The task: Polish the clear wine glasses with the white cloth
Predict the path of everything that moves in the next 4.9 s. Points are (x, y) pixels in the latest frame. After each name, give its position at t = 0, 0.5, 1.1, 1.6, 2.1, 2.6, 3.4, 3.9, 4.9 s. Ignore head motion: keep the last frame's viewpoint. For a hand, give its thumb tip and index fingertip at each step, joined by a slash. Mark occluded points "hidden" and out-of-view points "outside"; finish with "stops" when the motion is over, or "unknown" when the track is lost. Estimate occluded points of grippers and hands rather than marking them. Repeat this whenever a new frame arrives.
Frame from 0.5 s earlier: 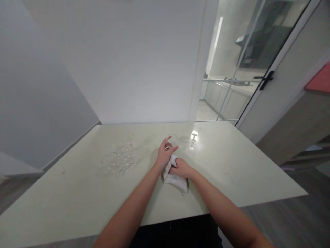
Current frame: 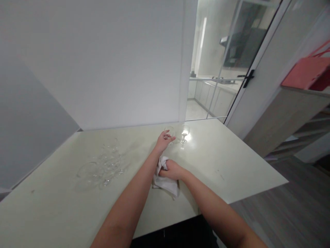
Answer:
white cloth: (165, 180) (167, 183) (170, 187) (174, 191) (174, 191) (175, 189) (174, 163) (171, 163) (163, 184)
clear wine glass: (170, 135) (179, 138) (180, 141) (185, 141) (186, 142) (184, 144) stops
clear wine glass: (112, 167) (112, 167) (112, 167) (112, 167) (112, 167) (112, 167) (112, 167) (114, 165) (158, 163)
left hand: (175, 138)/(170, 132) (181, 143)/(173, 138) (179, 153)/(178, 150) (183, 160)/(186, 153) (183, 159)/(186, 153) (178, 152)/(180, 148) (136, 151)/(134, 147) (126, 153)/(127, 145) (168, 169)/(172, 164)
right hand: (159, 174)/(158, 171) (159, 177)/(161, 174) (159, 182)/(159, 175) (159, 186)/(159, 181) (159, 187)/(161, 179) (160, 181)/(160, 178) (184, 145)/(171, 148) (184, 145)/(170, 150) (165, 160)/(160, 162)

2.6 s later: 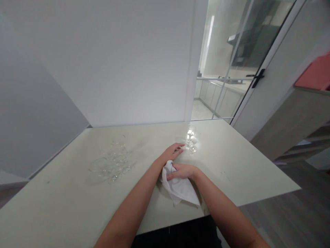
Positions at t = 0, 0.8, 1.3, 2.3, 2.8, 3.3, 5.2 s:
white cloth: (180, 187) (179, 162) (176, 162) (168, 182) (175, 167) (177, 161) hidden
clear wine glass: (122, 163) (122, 163) (122, 161) (164, 161) (171, 153) (169, 156) (173, 154)
left hand: (183, 151)/(186, 147) (143, 148)/(141, 144) (133, 150)/(133, 142) (174, 168)/(178, 163) (176, 160)/(170, 146) (176, 162)/(170, 150) (166, 163)/(171, 148)
right hand: (166, 179)/(165, 176) (190, 144)/(177, 147) (189, 144)/(175, 149) (171, 159)/(166, 160) (176, 150)/(174, 147) (180, 154)/(174, 149) unknown

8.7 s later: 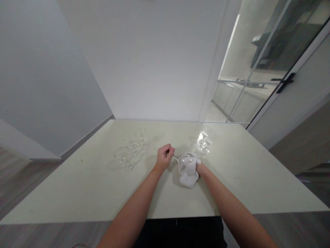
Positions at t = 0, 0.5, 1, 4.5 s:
clear wine glass: (185, 159) (183, 160) (186, 159) (181, 150)
left hand: (174, 148)/(172, 156) (173, 147)/(172, 156) (177, 152)/(174, 158) (179, 145)/(178, 144)

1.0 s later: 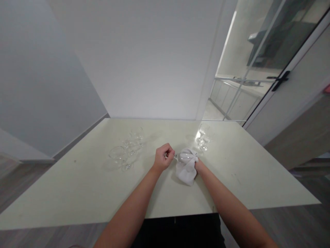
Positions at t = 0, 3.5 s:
clear wine glass: (184, 158) (178, 149)
left hand: (174, 151)/(171, 156) (176, 144)/(175, 143)

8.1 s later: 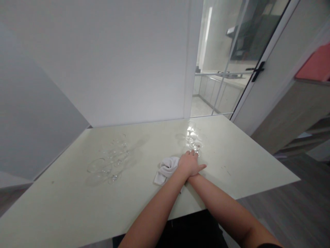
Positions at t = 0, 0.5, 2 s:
white cloth: hidden (177, 180) (176, 158)
clear wine glass: (100, 169) (100, 169) (172, 153)
left hand: (205, 165)/(198, 155) (187, 156)/(183, 144) (161, 152)/(162, 159)

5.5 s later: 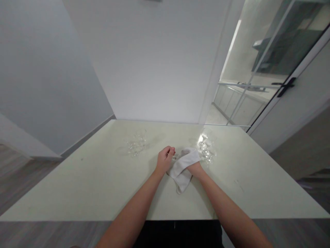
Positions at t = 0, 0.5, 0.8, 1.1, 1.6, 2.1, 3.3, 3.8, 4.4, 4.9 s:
left hand: (174, 148)/(175, 155) (173, 147)/(175, 154) (173, 147)/(174, 155) (173, 150)/(173, 158) (169, 148)/(171, 156) (172, 149)/(172, 157) (181, 153)/(181, 151) (180, 154)/(180, 154) stops

